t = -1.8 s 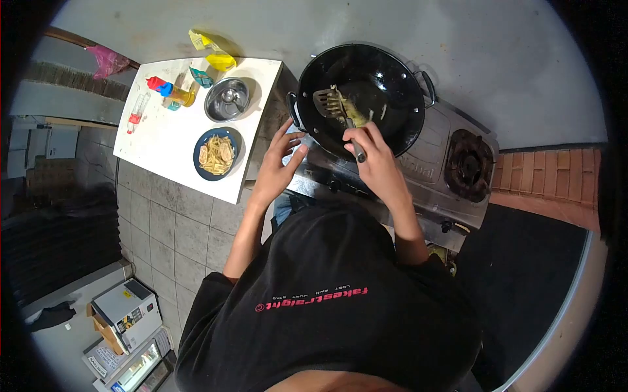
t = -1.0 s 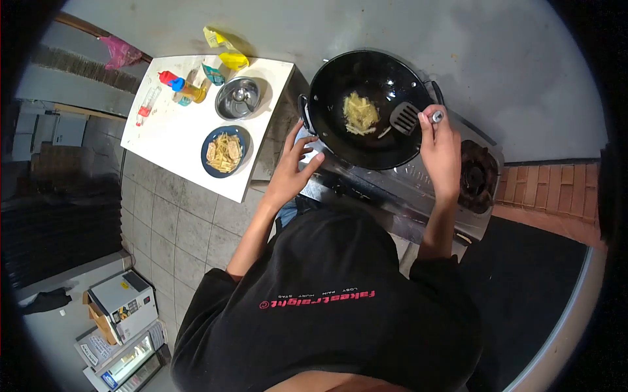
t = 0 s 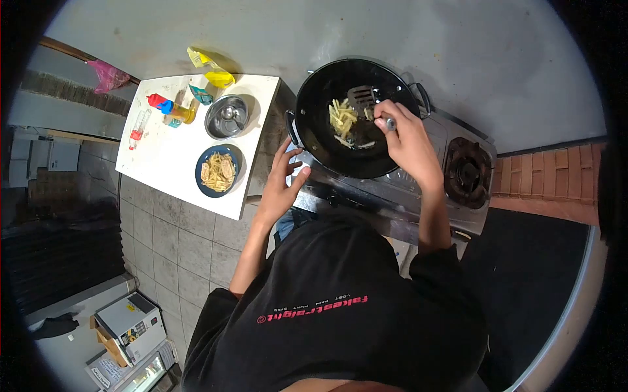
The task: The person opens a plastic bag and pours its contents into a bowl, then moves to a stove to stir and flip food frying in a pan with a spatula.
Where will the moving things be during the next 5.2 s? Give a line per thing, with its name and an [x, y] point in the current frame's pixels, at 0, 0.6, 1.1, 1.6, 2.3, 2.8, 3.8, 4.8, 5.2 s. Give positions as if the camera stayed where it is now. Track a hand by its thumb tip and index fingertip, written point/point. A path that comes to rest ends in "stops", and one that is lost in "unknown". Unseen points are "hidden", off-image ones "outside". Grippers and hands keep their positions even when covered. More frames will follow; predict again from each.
slotted metal spatula: [371, 104] [390, 130] [399, 117] [380, 124] [368, 129] [359, 139] [383, 128] [379, 128] [390, 132]
batch of pale potato strips: [342, 120] [348, 119] [349, 122] [349, 121] [354, 130] [356, 130] [355, 125] [347, 131] [352, 129]
right hand: [383, 119]/[384, 114] [406, 140]/[404, 137] [404, 140]/[405, 132] [383, 143]/[383, 139] [376, 160]/[374, 153] [366, 163]/[365, 156] [387, 142]/[389, 139] [394, 143]/[393, 141] [401, 135]/[404, 136]

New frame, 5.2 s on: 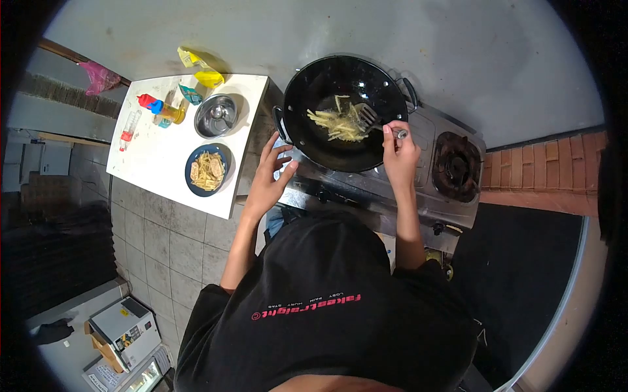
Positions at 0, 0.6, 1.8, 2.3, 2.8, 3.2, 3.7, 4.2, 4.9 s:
slotted metal spatula: [377, 124] [369, 117] [380, 110] [368, 100] [380, 100] [375, 118] [379, 128] [391, 105] [392, 97]
right hand: [388, 128]/[391, 128] [375, 140]/[382, 133] [383, 91]/[391, 94] [382, 110]/[380, 103] [398, 91]/[398, 95] [400, 110]/[397, 115] [394, 115]/[398, 124] [398, 113]/[404, 112] [394, 122]/[395, 114]

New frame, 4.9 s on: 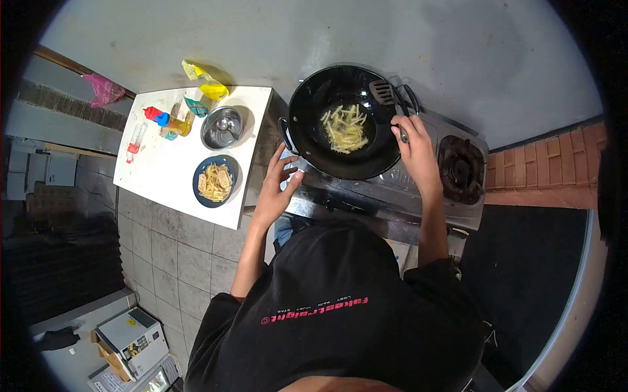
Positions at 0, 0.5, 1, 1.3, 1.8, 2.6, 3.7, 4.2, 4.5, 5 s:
slotted metal spatula: [394, 105] [398, 100] [404, 94] [407, 93] [399, 98] [403, 93] [407, 97] [411, 91] [405, 91] [394, 94]
right hand: [396, 128]/[397, 121] [400, 127]/[401, 120] [406, 122]/[407, 114] [406, 119]/[408, 112] [401, 126]/[402, 120] [402, 128]/[402, 119] [408, 126]/[410, 120] [410, 120]/[412, 112] [402, 126]/[401, 118] [397, 142]/[388, 124]

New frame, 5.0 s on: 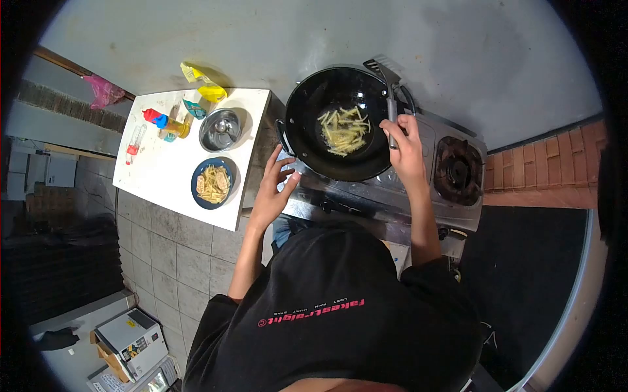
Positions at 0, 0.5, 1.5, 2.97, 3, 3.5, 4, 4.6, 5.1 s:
left hand: [300, 175]/[294, 160] [298, 174]/[293, 160] [297, 175]/[292, 160] [295, 174]/[292, 161] [295, 174]/[292, 161] [295, 174]/[292, 160] [285, 174]/[282, 159] [283, 178]/[280, 164] [278, 179]/[276, 170]
right hand: [392, 143]/[384, 125] [394, 126]/[393, 119] [390, 135]/[390, 129] [384, 125]/[383, 117] [385, 124]/[384, 116] [390, 122]/[389, 117] [387, 125]/[387, 116] stops

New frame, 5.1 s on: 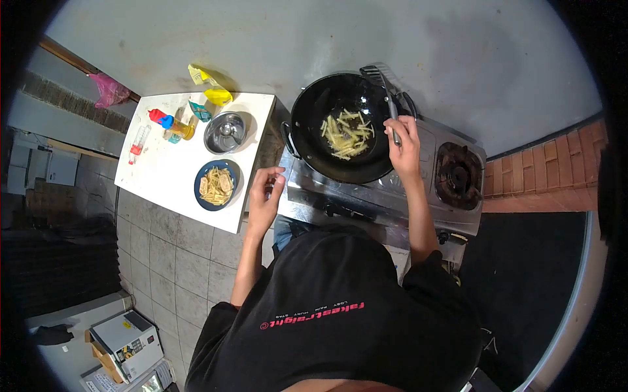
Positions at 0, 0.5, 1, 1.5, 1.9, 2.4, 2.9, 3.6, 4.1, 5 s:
slotted metal spatula: [389, 97] [390, 97] [379, 124] [373, 120] [332, 109] [329, 121] [340, 124] [367, 141] [357, 150] [362, 155]
batch of pale potato strips: [346, 134] [346, 134] [346, 134] [342, 133] [324, 128] [328, 130] [328, 130] [341, 132] stops
left hand: [284, 178]/[282, 170] [252, 179]/[244, 202] [251, 182]/[241, 204] [245, 175]/[249, 192] [237, 150]/[234, 169] [246, 158]/[241, 175] [245, 158]/[244, 176] [264, 158]/[263, 178] [257, 153]/[256, 171] [296, 196]/[288, 207]
right hand: [387, 130]/[387, 123] [389, 129]/[389, 122] [390, 109]/[395, 107] [382, 106]/[389, 107] [355, 124]/[358, 118] [360, 154]/[347, 136] [373, 157]/[357, 143] [395, 139]/[393, 143] [378, 158]/[381, 158] [389, 235]/[389, 230]

